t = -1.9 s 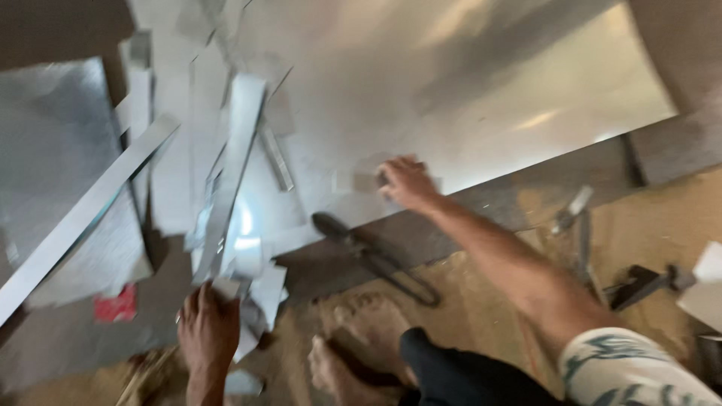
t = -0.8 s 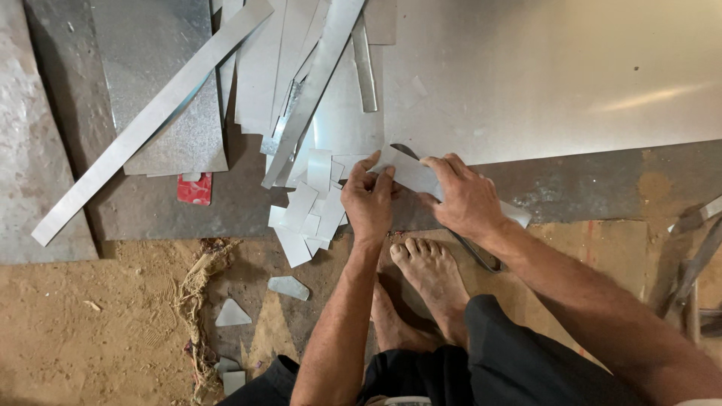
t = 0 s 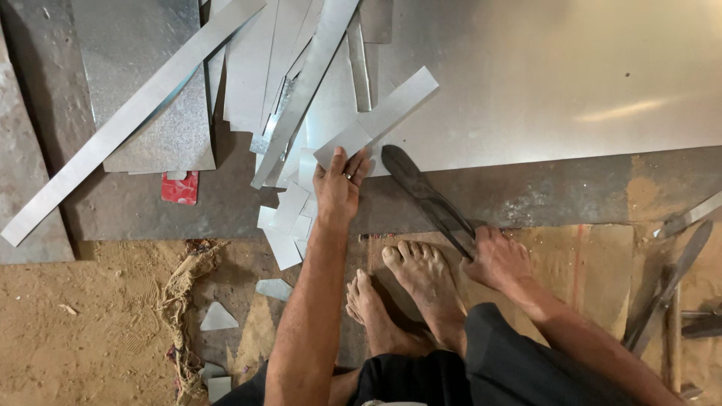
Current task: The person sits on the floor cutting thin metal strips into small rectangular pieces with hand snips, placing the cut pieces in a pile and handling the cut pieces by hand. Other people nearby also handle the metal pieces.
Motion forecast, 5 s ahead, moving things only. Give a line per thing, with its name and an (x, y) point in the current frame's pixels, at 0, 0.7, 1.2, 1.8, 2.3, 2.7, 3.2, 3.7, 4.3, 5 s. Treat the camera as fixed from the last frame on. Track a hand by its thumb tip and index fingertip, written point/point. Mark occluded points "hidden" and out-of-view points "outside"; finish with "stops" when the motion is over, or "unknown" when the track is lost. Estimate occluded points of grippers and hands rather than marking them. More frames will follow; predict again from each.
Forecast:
dark metal hand snips: (431, 203) (431, 207) (430, 204) (437, 223) (437, 223) (437, 223) (437, 223) (437, 223) (437, 223) (429, 210)
short silver metal strip: (381, 116) (402, 138) (406, 140) (423, 133) (437, 127) (439, 133) (410, 166) (410, 193) (405, 195) (342, 154)
small rectangular metal piece: (342, 147) (363, 167) (368, 168) (272, 192) (286, 195) (362, 182) (384, 175) (386, 178) (388, 190) (328, 166)
left hand: (338, 150)/(339, 148) (360, 172)/(361, 167) (365, 171)/(364, 168) (292, 199)/(285, 192) (297, 201)/(266, 179) (354, 180)/(350, 175) (365, 174)/(360, 156) (379, 179)/(369, 162) (391, 191)/(394, 184) (328, 171)/(325, 165)
right hand: (469, 261)/(482, 232) (461, 269)/(467, 267) (448, 249)/(449, 250) (422, 130)/(397, 133) (444, 145)/(450, 122) (434, 151)/(456, 121) (421, 171)/(420, 175) (412, 190)/(413, 172) (406, 211)/(405, 174) (467, 257)/(476, 251)

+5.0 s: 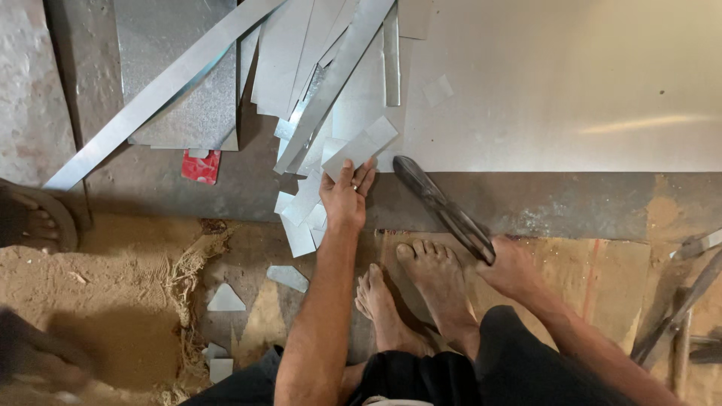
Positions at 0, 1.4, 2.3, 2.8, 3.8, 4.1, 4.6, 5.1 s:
dark metal hand snips: (446, 211) (438, 202) (469, 221) stops
short silver metal strip: (363, 147) (401, 172) hidden hidden hidden hidden hidden hidden
small rectangular metal piece: (349, 158) (386, 180) (297, 221) (307, 224) (42, 237) (267, 141) hidden hidden
wide rectangular metal strip: hidden hidden (363, 87) (501, 2) (636, 99) stops
long broad shiny metal strip: hidden hidden hidden hidden hidden (386, 49) (327, 2) (329, 63)
narrow folded metal channel: (391, 56) (391, 56) (391, 56) outside outside stops
left hand: (348, 163)/(345, 156) (382, 183)/(374, 178) (305, 221)/(305, 221) (303, 213)/(300, 213) (7, 208)/(50, 205) (286, 141)/(278, 132) (316, 125)/(339, 135) (326, 173)/(336, 158)
right hand: (479, 261)/(488, 256) (458, 249)/(463, 266) (360, 147)/(360, 108) (580, 19)/(568, 2) (701, 119)/(697, 106) (388, 94)/(400, 87) (345, 165)/(348, 165) (404, 116)/(408, 117)

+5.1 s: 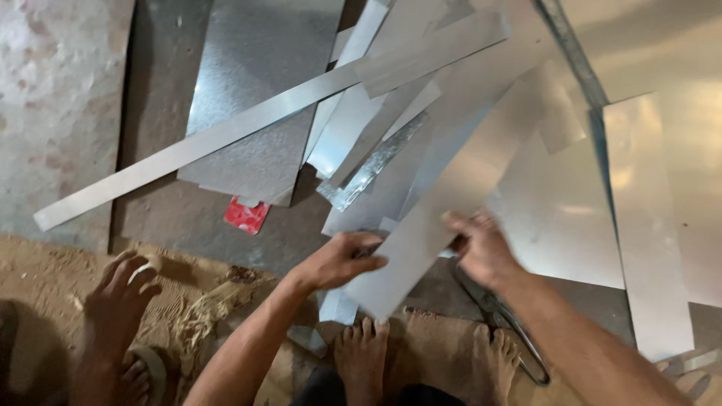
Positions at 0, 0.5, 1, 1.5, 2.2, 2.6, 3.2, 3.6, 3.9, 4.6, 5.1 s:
small rectangular metal piece: hidden hidden (389, 158) (364, 153) (330, 147) (310, 162) (276, 190) (283, 173) (286, 168) (287, 170) (306, 173)
long broad shiny metal strip: (449, 197) (589, 179) stops
bunch of metal offcut strips: (378, 124) (378, 124) (432, 78) (403, 49) outside outside outside outside outside hidden hidden
stack of rectangular metal sheets: hidden hidden hidden (376, 161) (377, 145) (426, 147) (433, 85) (215, 30) stops
bundle of mixed silver strips: hidden hidden hidden hidden (335, 68) (335, 68) (335, 68) (335, 68) (360, 18) outside (259, 32)
left hand: (379, 254)/(389, 239) (360, 156)/(333, 125) (399, 173)/(387, 159) (339, 147)/(331, 104) (353, 159)/(327, 143) (361, 149)/(362, 148) (249, 145)/(257, 133) (293, 174)/(265, 150) (299, 172)/(272, 149) (305, 165)/(278, 146) (317, 178)/(295, 148)
right hand: (460, 215)/(456, 210) (509, 162)/(505, 162) (425, 121)/(428, 123) unknown

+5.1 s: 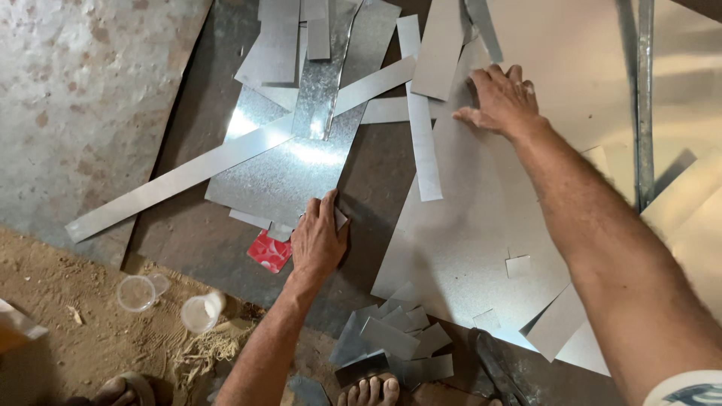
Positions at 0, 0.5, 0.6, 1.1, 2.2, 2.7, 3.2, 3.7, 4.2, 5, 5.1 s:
dark metal hand snips: (500, 372) (500, 372) (500, 372) (500, 372) (500, 372) (500, 372) (501, 379) (480, 337) (445, 308) (438, 304) (437, 296)
small rectangular metal piece: (337, 217) (332, 214) (334, 214) (350, 261) (449, 345) (432, 329) (433, 293) (395, 225) (401, 233) (394, 235) (392, 235)
long narrow silver strip: (508, 109) (529, 147) (517, 163) (541, 201) outside outside (625, 344) (537, 206) (573, 221) (537, 231) (516, 226)
left hand: (348, 223)/(331, 190) (349, 217)/(331, 184) (348, 219)/(332, 188) (339, 234)/(340, 222) (431, 350)/(437, 337) (438, 338)/(444, 317) (425, 292)/(433, 283) (391, 226)/(391, 220) (399, 231)/(397, 225) (392, 233)/(392, 229) (391, 237)/(391, 231)
right hand: (454, 120)/(472, 78) (471, 160)/(486, 120) (474, 177)/(483, 137) (536, 215)/(527, 181) (442, 359)/(470, 338) (439, 362)/(465, 340) outside outside/(504, 395) (446, 361)/(436, 339) (432, 338)/(432, 338) (436, 339)/(442, 339)

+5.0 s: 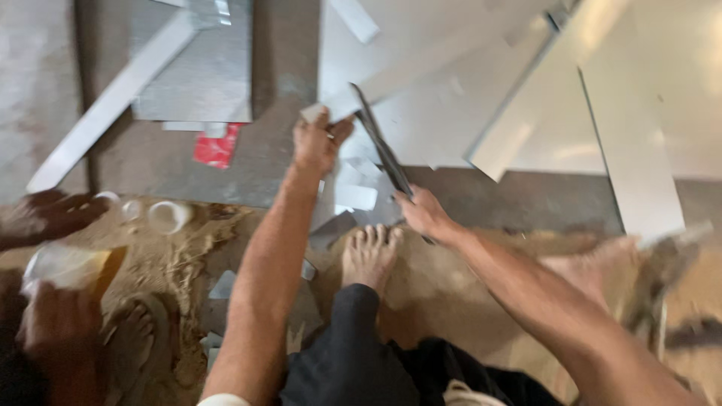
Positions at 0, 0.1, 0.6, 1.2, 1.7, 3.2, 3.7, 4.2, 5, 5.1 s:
dark metal hand snips: (388, 160) (384, 151) (383, 156) (383, 156) (383, 156) (390, 159) (392, 174) (389, 173) (388, 166) (402, 166)
small rectangular metal piece: (329, 111) (326, 109) (281, 250) (281, 219) (303, 141) (302, 106) (307, 122) (321, 134) (323, 137) (323, 150)
long narrow silver strip: (457, 54) (442, 58) (440, 60) (454, 62) (399, 101) (416, 25) (405, 31) (433, 43) (425, 51) (425, 51)
left hand: (325, 108)/(327, 108) (324, 110)/(325, 108) (275, 244)/(273, 235) (266, 214)/(261, 205) (282, 151)/(261, 134) (300, 107)/(302, 105) (307, 125)/(309, 123) (317, 137)/(318, 135) (324, 135)/(324, 136) (315, 149)/(315, 150)
right hand: (394, 194)/(398, 199) (397, 193)/(407, 196) (396, 97)/(382, 69) (383, 90)/(378, 87) (335, 79)/(321, 84) (426, 217)/(440, 203) (420, 227)/(426, 238) (416, 220)/(413, 231) (417, 208)/(426, 210) (425, 208)/(442, 203)

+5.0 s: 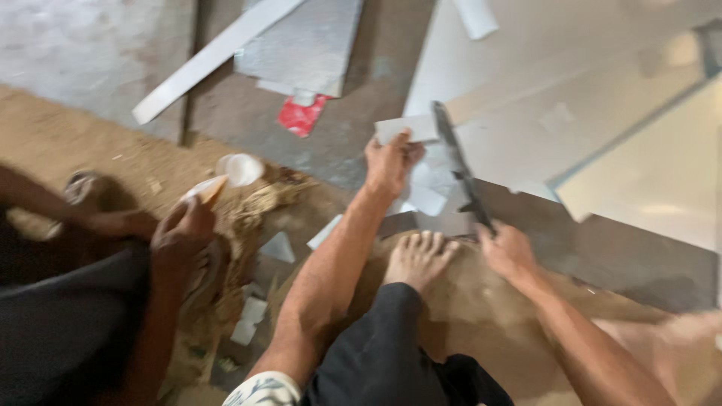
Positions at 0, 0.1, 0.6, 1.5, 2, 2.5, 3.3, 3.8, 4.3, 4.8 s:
dark metal hand snips: (463, 175) (478, 179) (469, 193) (469, 193) hidden hidden (478, 207) (476, 204) (473, 195) (470, 218)
small rectangular metal piece: (405, 130) (403, 143) (333, 235) (394, 149) (368, 104) (377, 115) (396, 129) (425, 143) (428, 144) (360, 171)
long narrow silver strip: (575, 62) (575, 62) (536, 95) (578, 106) (507, 156) (535, 133) (534, 73) (568, 102) (574, 106) (589, 94)
left hand: (407, 128)/(405, 129) (395, 141)/(394, 142) (330, 225)/(328, 215) (367, 146)/(363, 126) (356, 114)/(346, 105) (380, 117)/(385, 114) (390, 133)/(392, 131) (420, 146)/(418, 145) (425, 146)/(426, 145) (352, 171)/(351, 160)
right hand: (480, 225)/(488, 230) (490, 228)/(509, 227) (486, 122)/(471, 92) (453, 99)/(446, 94) (373, 136)/(389, 91) (421, 154)/(438, 121) (489, 273)/(491, 263) (480, 272)/(482, 269) (480, 248)/(481, 252) (484, 267)/(509, 260)

